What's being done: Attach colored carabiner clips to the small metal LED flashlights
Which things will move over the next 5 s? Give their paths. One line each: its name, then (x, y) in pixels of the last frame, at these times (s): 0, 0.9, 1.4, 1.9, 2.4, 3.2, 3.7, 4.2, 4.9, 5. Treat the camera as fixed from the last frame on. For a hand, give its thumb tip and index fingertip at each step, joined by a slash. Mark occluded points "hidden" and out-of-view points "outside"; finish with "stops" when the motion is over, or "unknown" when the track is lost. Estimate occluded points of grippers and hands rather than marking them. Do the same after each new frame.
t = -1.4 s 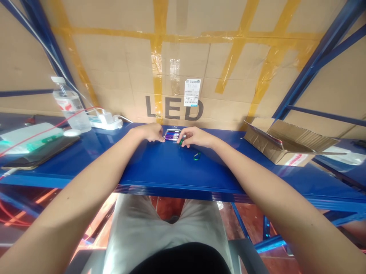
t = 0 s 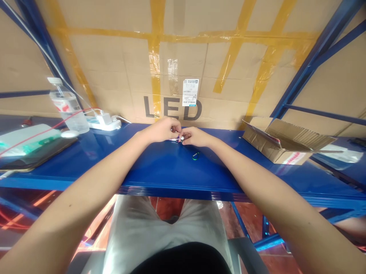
green mini LED flashlight: (181, 139) (181, 136) (178, 129) (172, 121) (176, 125) (177, 130) (178, 129) (181, 130) (178, 127) (178, 127)
left hand: (178, 135)/(179, 135) (181, 136)/(183, 133) (181, 123)/(179, 122) (174, 119)/(175, 116) (182, 128)/(180, 127) (184, 131)/(181, 132) (181, 128)/(181, 130) (180, 129)/(182, 133) (179, 127)/(179, 129) (179, 127)/(180, 130)
right hand: (184, 144)/(180, 140) (183, 143)/(179, 138) (178, 134)/(178, 133) (194, 141)/(190, 139) (187, 129)/(187, 126) (187, 128)/(186, 131) (185, 127)/(186, 129) (186, 134)/(189, 129) (187, 127)/(188, 132) (187, 128)/(188, 133)

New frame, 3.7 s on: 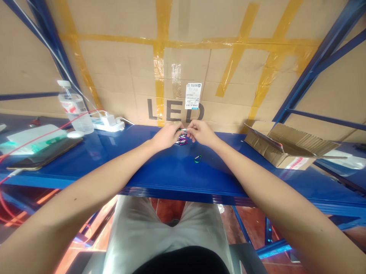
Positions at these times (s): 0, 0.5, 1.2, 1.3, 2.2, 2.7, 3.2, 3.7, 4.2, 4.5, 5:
green mini LED flashlight: (180, 132) (184, 133) (180, 129) (181, 130) (180, 129) (182, 130) (174, 123) (176, 126) (180, 133) (180, 135) (183, 135)
green carabiner clip: (198, 159) (198, 159) (198, 159) (198, 159) (198, 159) (198, 159) (197, 159) (189, 149) (188, 137) stops
left hand: (183, 130)/(184, 133) (182, 131)/(185, 136) (181, 129)/(181, 132) (181, 130)/(182, 133) (184, 130)/(184, 131) (183, 129)/(184, 132) (178, 124)/(177, 126) (180, 128)/(180, 130) (186, 135)/(183, 136) (180, 135)/(179, 139) (180, 136)/(183, 137)
right hand: (187, 130)/(189, 132) (188, 137)/(191, 131) (189, 129)/(190, 135) (189, 130)/(191, 136) (186, 126)/(192, 134) (185, 125)/(190, 132) (202, 164)/(195, 158) (192, 155)/(194, 152) (185, 140)/(188, 140) (181, 139)/(183, 142) (187, 139)/(185, 137)

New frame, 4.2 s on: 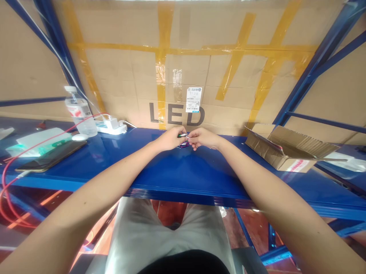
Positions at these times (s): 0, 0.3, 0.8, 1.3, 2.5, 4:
right hand: (186, 143)/(189, 143) (182, 141)/(184, 144) (188, 142)/(186, 140) (189, 141)/(189, 140) (188, 140)/(188, 141) (194, 135)/(192, 137)

